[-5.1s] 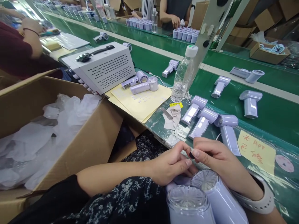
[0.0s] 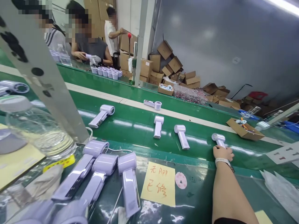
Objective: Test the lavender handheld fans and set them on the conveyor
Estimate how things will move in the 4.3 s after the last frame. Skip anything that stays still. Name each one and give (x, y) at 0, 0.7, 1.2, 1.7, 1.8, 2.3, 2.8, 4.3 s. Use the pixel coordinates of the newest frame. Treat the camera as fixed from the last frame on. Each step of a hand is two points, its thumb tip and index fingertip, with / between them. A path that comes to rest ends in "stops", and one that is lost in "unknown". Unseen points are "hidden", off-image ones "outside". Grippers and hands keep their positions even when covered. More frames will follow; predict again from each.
lavender handheld fan: (220, 141) (161, 172) outside stops
lavender handheld fan: (182, 136) (149, 179) outside stops
lavender handheld fan: (158, 126) (158, 126) (153, 148) (140, 210) stops
right hand: (213, 145)/(216, 144) (157, 189)/(163, 175) unknown

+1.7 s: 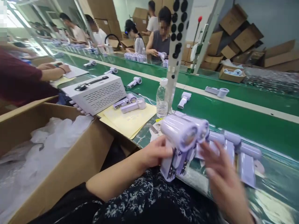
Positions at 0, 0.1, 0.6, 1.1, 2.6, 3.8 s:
lavender handheld fan: (175, 144) (186, 159) (158, 140) (171, 141) (168, 143) (168, 148)
lavender handheld fan: (192, 140) (213, 150) (197, 147) (195, 150) (193, 155) (196, 157)
left hand: (171, 151)/(183, 145) (174, 163)/(183, 139) (164, 154)/(167, 138) (175, 158)/(173, 145) (169, 145)/(174, 141) (176, 161)/(178, 149)
right hand: (208, 171)/(201, 152) (191, 170)/(187, 152) (191, 157)/(186, 149) (191, 160)/(187, 150) (193, 156)/(185, 152) (200, 150)/(190, 154)

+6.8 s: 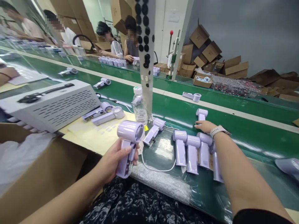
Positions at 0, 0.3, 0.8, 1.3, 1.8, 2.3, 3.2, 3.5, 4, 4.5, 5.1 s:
lavender handheld fan: (128, 146) (120, 154) (83, 154) (114, 140) (116, 147) (104, 148) (102, 146) (86, 154) (89, 164) (106, 169) (107, 164)
lavender handheld fan: (201, 116) (161, 120) (100, 148) (133, 132) (131, 138) (124, 139) (118, 138) (106, 142) (102, 150) (112, 183) (115, 175)
white charging cable: (159, 170) (159, 170) (161, 167) (164, 164) (164, 167) (164, 166) (159, 167) (143, 185) stops
left hand: (132, 149)/(134, 145) (112, 148)/(133, 142) (69, 150)/(99, 151) (88, 136)/(126, 142) (91, 144)/(128, 146) (75, 149)/(120, 150) (75, 145)/(115, 147) (47, 154)/(104, 153) (40, 177)/(109, 166) (66, 162)/(130, 154) (73, 155)/(124, 156)
right hand: (197, 123)/(200, 121) (172, 130)/(164, 127) (136, 161)/(134, 147) (132, 172)/(137, 183) (137, 174)/(133, 183) (140, 168)/(140, 183) (141, 166)/(140, 175) (147, 150)/(151, 143) (137, 158)/(136, 156) (138, 170)/(120, 154) (147, 129)/(149, 117)

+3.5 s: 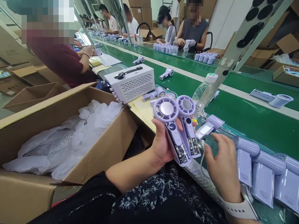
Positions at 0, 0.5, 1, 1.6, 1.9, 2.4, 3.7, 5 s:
lavender handheld fan: (171, 128) (176, 137) (194, 148) (187, 144) (165, 141) (175, 136) (179, 128) (179, 128)
lavender handheld fan: (189, 123) (195, 130) (204, 165) (199, 157) (178, 151) (188, 142) (210, 149) hidden
left hand: (154, 117)/(181, 132) (157, 134)/(189, 146) (180, 131)/(213, 144) (172, 125)/(201, 142) (149, 122)/(181, 138) (172, 138)/(181, 139) (166, 113)/(164, 116) unknown
right hand: (206, 144)/(207, 138) (205, 149)/(200, 145) (209, 161)/(206, 140) (218, 123)/(221, 110) (200, 97)/(217, 89) (188, 144)/(183, 135) (210, 169)/(208, 145) unknown

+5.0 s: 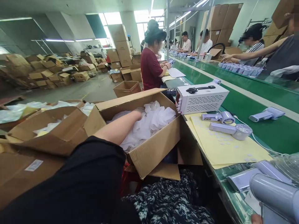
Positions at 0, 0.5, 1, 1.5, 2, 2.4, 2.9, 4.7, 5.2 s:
lavender handheld fan: hidden hidden hidden outside outside outside outside (181, 165) hidden
translucent white plastic bag: hidden (142, 117) (201, 133) (241, 151) (289, 152) (268, 175) (278, 168) hidden hidden

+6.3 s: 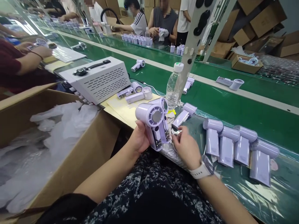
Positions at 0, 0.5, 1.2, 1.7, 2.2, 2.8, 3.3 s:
lavender handheld fan: (152, 123) (159, 114) (148, 118) (153, 124) (179, 129) (189, 126) (183, 128)
lavender handheld fan: (163, 119) (173, 107) (168, 112) (171, 114) (202, 116) (222, 133) (215, 133)
white charging cable: (205, 150) (204, 148) (198, 148) (201, 147) hidden hidden hidden
left hand: (137, 119)/(160, 117) (140, 103)/(167, 115) (133, 108)/(161, 122) (132, 120)/(163, 128) (170, 125)/(171, 118) (197, 142)/(190, 132) (191, 145)/(189, 130)
right hand: (176, 135)/(176, 129) (173, 148)/(171, 154) (171, 151)/(169, 160) (175, 142)/(171, 155) (187, 134)/(186, 123) (214, 143)/(206, 137) (208, 145)/(200, 136)

